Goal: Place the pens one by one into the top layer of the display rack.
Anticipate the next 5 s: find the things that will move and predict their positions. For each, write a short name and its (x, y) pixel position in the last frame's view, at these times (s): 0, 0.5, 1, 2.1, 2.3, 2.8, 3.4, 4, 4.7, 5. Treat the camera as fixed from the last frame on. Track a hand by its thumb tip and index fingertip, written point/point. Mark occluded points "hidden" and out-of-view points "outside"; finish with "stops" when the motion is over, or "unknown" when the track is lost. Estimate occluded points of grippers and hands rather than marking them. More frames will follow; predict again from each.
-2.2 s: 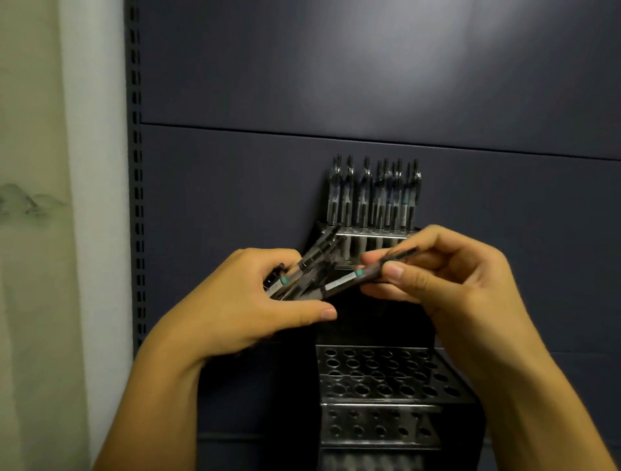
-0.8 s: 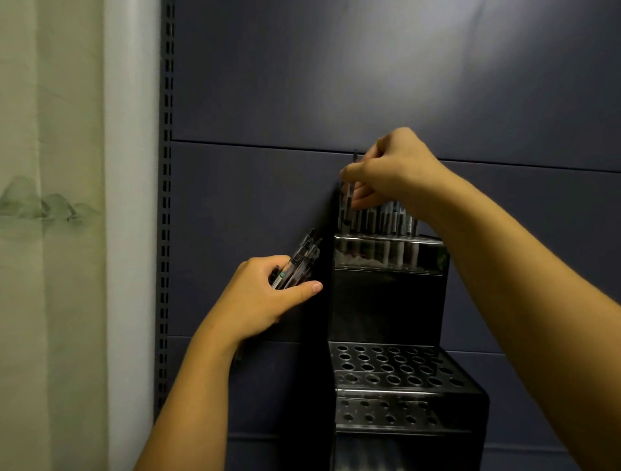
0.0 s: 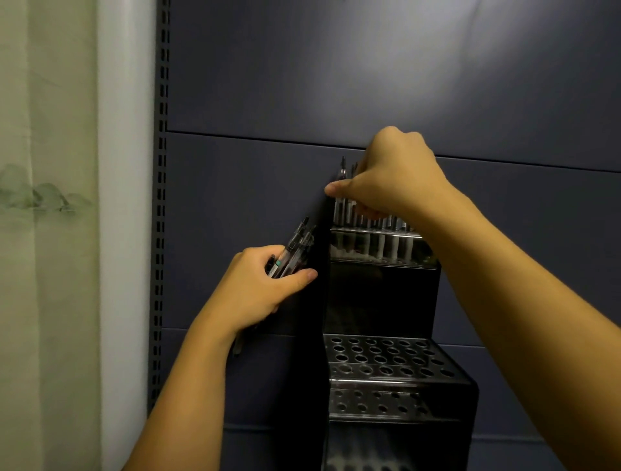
black gel pen: hidden (293, 253) (330, 150) (358, 207) (356, 210) hidden hidden (355, 203) stops
black gel pen: hidden hidden hidden hidden hidden (296, 241) (310, 208) (391, 160) (371, 199) (373, 206)
left hand: (315, 270)/(290, 280) (320, 272)/(302, 275) (309, 263)/(291, 276) (315, 265)/(289, 280) (315, 264)/(288, 278) (318, 262)/(293, 274) (317, 263)/(300, 277) (317, 265)/(288, 279) (318, 267)/(294, 282) (318, 265)/(294, 280)
right hand: (323, 186)/(361, 187) (297, 253)/(294, 240) (348, 130)/(359, 136) (351, 183)/(367, 193) (348, 188)/(362, 194) (304, 218)/(319, 222) (321, 187)/(333, 189) (389, 135)/(399, 135) (364, 177)/(375, 182) (370, 193)/(380, 191)

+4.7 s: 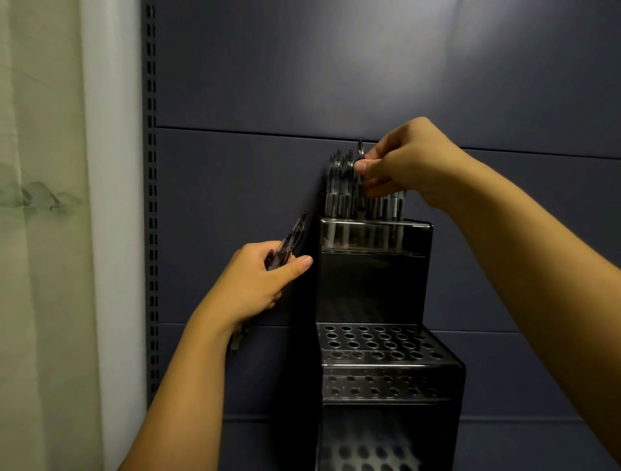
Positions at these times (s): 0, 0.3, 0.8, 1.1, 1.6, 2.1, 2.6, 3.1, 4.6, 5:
bunch of black gel pens: (283, 251) (283, 248) (284, 248) (284, 250) (279, 256) (277, 261) (279, 261) (278, 260) (267, 266) (270, 266)
black gel pen: hidden hidden hidden (292, 237) (315, 193) (394, 149) (379, 187) (376, 198) stops
black gel pen: hidden hidden hidden hidden hidden hidden hidden hidden (356, 153) (408, 149)
right hand: (352, 168)/(364, 172) (359, 183)/(369, 181) (315, 216)/(320, 202) (301, 232)/(295, 220) (334, 170)/(339, 164) (399, 123)/(401, 126) (379, 162)/(381, 168) (373, 180)/(380, 186) (383, 121)/(375, 132) (415, 113)/(410, 121)

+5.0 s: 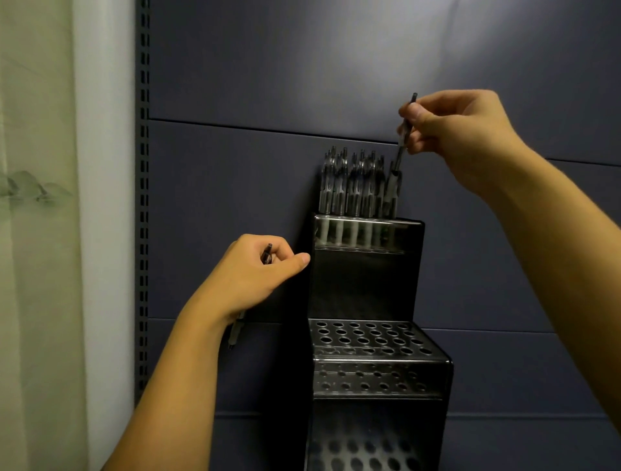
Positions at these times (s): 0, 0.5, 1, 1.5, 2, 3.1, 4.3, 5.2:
bunch of black gel pens: (263, 261) (263, 260) (266, 260) (274, 309) (272, 342) hidden hidden hidden
black gel pen: (402, 148) (384, 187) (385, 196) (392, 193) (400, 191) (400, 191) (400, 191) hidden
black gel pen: hidden hidden hidden (336, 231) (358, 243) (424, 153) (401, 194) (414, 194)
black gel pen: hidden hidden hidden hidden hidden (257, 350) (239, 363) (261, 292)
left hand: (306, 254)/(288, 275) (306, 254)/(288, 273) (308, 252)/(291, 272) (370, 253)/(363, 235) (371, 267)/(370, 253) (342, 258)/(340, 259) (318, 266)/(318, 266) (293, 194)/(298, 193)
right hand: (410, 112)/(405, 120) (381, 157)/(383, 166) (378, 183)/(395, 191) (328, 215)/(336, 215) (365, 225)/(376, 228) (419, 121)/(424, 129) (387, 171)/(404, 188) (261, 270)/(269, 246)

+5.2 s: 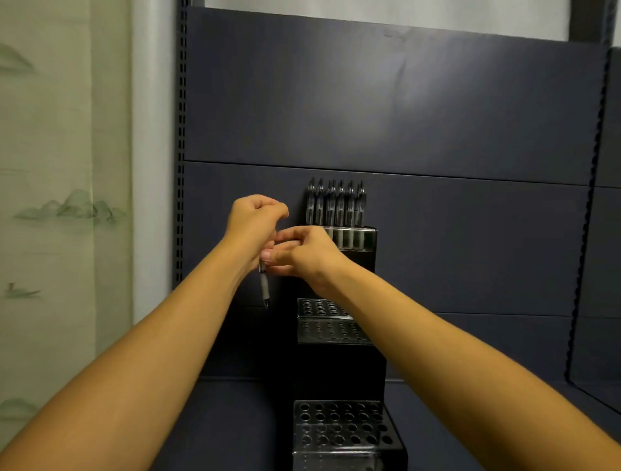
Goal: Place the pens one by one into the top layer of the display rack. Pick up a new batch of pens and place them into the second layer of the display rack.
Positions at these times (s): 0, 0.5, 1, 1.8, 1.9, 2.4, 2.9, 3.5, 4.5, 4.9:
black gel pen: (263, 275) (283, 283) (321, 170) (309, 203) (310, 207) (311, 207) (311, 207) (311, 207) hidden hidden
left hand: (283, 213)/(286, 211) (256, 198)/(257, 200) (266, 253)/(262, 265) (270, 286)/(264, 291) (270, 289)/(263, 294) (268, 285)/(262, 286) (314, 285)/(301, 302) (481, 356)/(463, 359) outside outside
right hand: (263, 261)/(268, 246) (284, 284)/(276, 267) (319, 162)/(332, 166) (312, 198)/(315, 199) (315, 203)/(318, 205) (318, 211)/(328, 222) (380, 304)/(399, 317) (613, 400)/outside outside outside

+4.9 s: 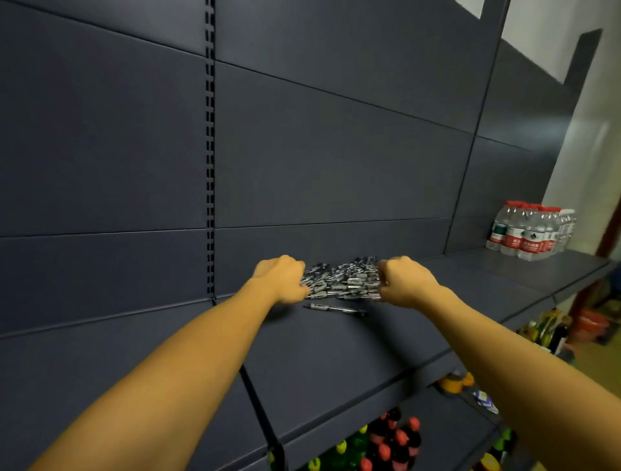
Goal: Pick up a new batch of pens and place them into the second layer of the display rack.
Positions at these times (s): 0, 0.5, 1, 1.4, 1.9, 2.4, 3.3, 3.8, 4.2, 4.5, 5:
bunch of black gel pens: (330, 280) (330, 280) (353, 285) (357, 282) (357, 281) (360, 263) (329, 240) (245, 283) (114, 344) outside hidden
left hand: (303, 284)/(296, 279) (340, 314)/(334, 279) (372, 294)/(364, 265) (376, 301)/(371, 280) (373, 292)/(368, 283) (375, 264)/(377, 256) (350, 237)/(346, 230) (278, 276)/(266, 270) (171, 325)/(150, 319) outside unknown
right hand: (386, 286)/(387, 283) (399, 270)/(399, 268) (397, 255)/(398, 254) (400, 255)/(406, 254) (405, 258)/(405, 259) (414, 237)/(414, 241) (407, 244)/(407, 242) (341, 261)/(340, 261) (275, 278)/(277, 278) (185, 311)/(189, 310) outside

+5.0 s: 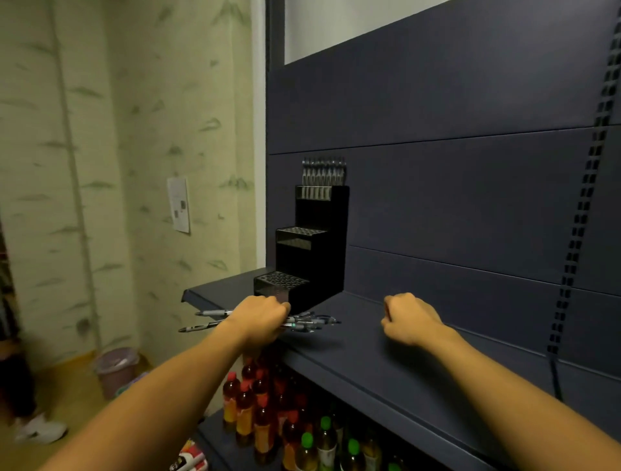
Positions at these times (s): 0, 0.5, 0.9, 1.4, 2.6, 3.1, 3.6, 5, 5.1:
bunch of black gel pens: (267, 320) (241, 280) (250, 262) (259, 258) (256, 248) (263, 205) (265, 196) (281, 199) (281, 199)
black gel pen: hidden hidden hidden hidden (293, 236) (300, 224) (304, 195) (310, 175) (308, 175)
left hand: (283, 320)/(281, 312) (256, 278)/(252, 273) (264, 263)/(261, 257) (268, 260)/(270, 256) (262, 249)/(262, 245) (268, 208)/(265, 213) (274, 185)/(271, 193) (289, 189)/(285, 198) (288, 190)/(285, 198)
right hand: (387, 316)/(392, 316) (335, 285)/(340, 286) (336, 271)/(339, 269) (332, 273)/(336, 272) (302, 241)/(301, 242) (303, 212)/(303, 208) (306, 185)/(308, 179) (307, 170)/(313, 169) (305, 169)/(313, 170)

